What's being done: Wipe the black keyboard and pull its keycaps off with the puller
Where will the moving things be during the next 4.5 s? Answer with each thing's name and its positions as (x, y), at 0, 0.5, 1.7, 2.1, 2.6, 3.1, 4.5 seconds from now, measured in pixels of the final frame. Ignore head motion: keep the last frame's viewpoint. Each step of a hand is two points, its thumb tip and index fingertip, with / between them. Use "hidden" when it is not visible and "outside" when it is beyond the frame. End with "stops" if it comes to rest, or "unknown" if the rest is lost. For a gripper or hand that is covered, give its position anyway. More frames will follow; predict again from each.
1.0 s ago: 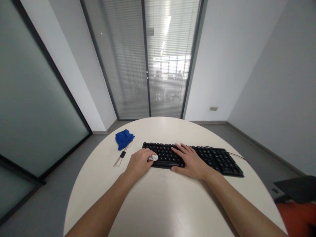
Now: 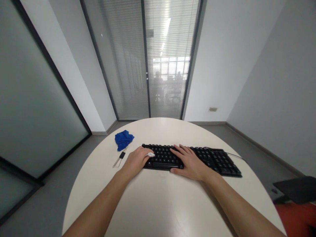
black keyboard: (189, 160) (188, 160) (185, 161) (185, 161) (184, 162) (183, 163) (181, 163)
crumpled white wipe: (151, 155) (146, 152) (145, 150) (146, 151) (147, 151) (145, 150) (142, 150)
left hand: (149, 155)/(154, 154) (144, 152)/(150, 151) (141, 151)/(147, 148) (143, 152)/(148, 149) (144, 153)/(151, 150) (143, 151)/(148, 147) (140, 151)/(145, 148)

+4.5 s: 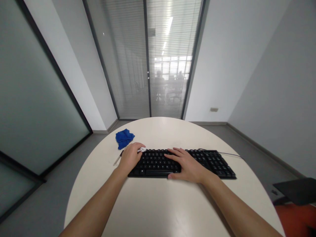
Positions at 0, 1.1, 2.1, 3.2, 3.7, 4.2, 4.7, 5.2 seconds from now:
crumpled white wipe: (142, 149) (144, 146) (148, 151) (148, 149) (149, 152) (150, 153) (151, 153) (148, 151)
left hand: (140, 151)/(145, 147) (144, 147)/(146, 144) (146, 151)/(152, 149) (147, 149)/(151, 147) (147, 152)/(151, 150) (148, 153)/(153, 152) (148, 153)/(154, 151) (146, 152)/(151, 150)
right hand: (169, 180)/(164, 155) (169, 180)/(165, 155) (168, 180)/(164, 155) (166, 180)/(162, 155) (165, 177)/(163, 154) (165, 177)/(164, 154) (165, 176)/(164, 154) (165, 174)/(164, 154)

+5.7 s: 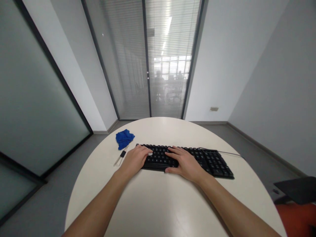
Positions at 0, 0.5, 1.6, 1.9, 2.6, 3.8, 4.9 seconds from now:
crumpled white wipe: (150, 154) (151, 157) (152, 159) (153, 160) (158, 165) (159, 162) (151, 154)
left hand: (147, 154)/(153, 153) (148, 157)/(154, 156) (151, 161)/(157, 156) (153, 161)/(158, 158) (157, 166)/(163, 163) (158, 161)/(163, 158) (149, 155)/(155, 152)
right hand: (165, 172)/(165, 153) (166, 171)/(165, 153) (166, 170)/(166, 152) (168, 169)/(166, 152) (171, 169)/(166, 152) (173, 172)/(170, 149) (171, 174)/(169, 150)

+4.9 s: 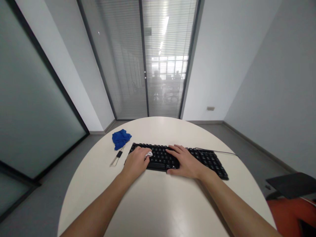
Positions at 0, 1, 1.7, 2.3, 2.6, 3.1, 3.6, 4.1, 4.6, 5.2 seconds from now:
right hand: (169, 173)/(166, 150) (168, 173)/(166, 150) (169, 174)/(166, 151) (169, 174)/(166, 151) (169, 174)/(166, 151) (168, 176)/(164, 152) (168, 177)/(163, 153) (168, 177)/(163, 153) (168, 177)/(163, 153) (167, 181)/(162, 155)

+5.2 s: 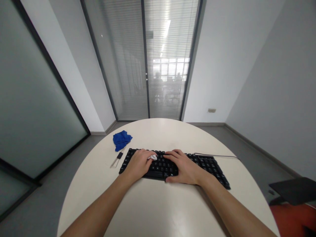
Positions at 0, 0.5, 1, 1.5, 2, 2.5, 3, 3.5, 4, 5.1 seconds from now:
crumpled white wipe: (153, 157) (142, 152) (147, 155) (150, 156) (152, 160) (153, 155) (154, 158) (153, 162) (154, 167) (157, 158)
left hand: (151, 158)/(157, 156) (142, 153)/(144, 150) (145, 155)/(150, 152) (147, 157)/(153, 154) (152, 161)/(156, 158) (152, 156)/(156, 154) (152, 159)/(158, 157) (151, 163)/(157, 160) (152, 169)/(159, 166) (156, 159)/(160, 156)
right hand: (167, 183)/(162, 157) (167, 189)/(160, 159) (167, 188)/(161, 158) (167, 188)/(161, 158) (167, 188)/(161, 158) (166, 188)/(160, 158) (167, 188)/(161, 158) (165, 185)/(162, 156) (165, 181)/(164, 155) (175, 185)/(170, 152)

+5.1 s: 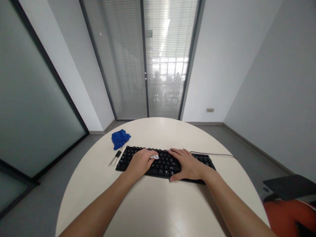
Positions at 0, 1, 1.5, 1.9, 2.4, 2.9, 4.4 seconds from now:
crumpled white wipe: (155, 157) (158, 175) (160, 173) (162, 169) (163, 173) (162, 169) (155, 162)
left hand: (153, 157)/(158, 155) (158, 175)/(164, 173) (159, 172)/(166, 170) (160, 170)/(166, 167) (161, 174)/(168, 172) (160, 169)/(166, 167) (152, 163)/(157, 160)

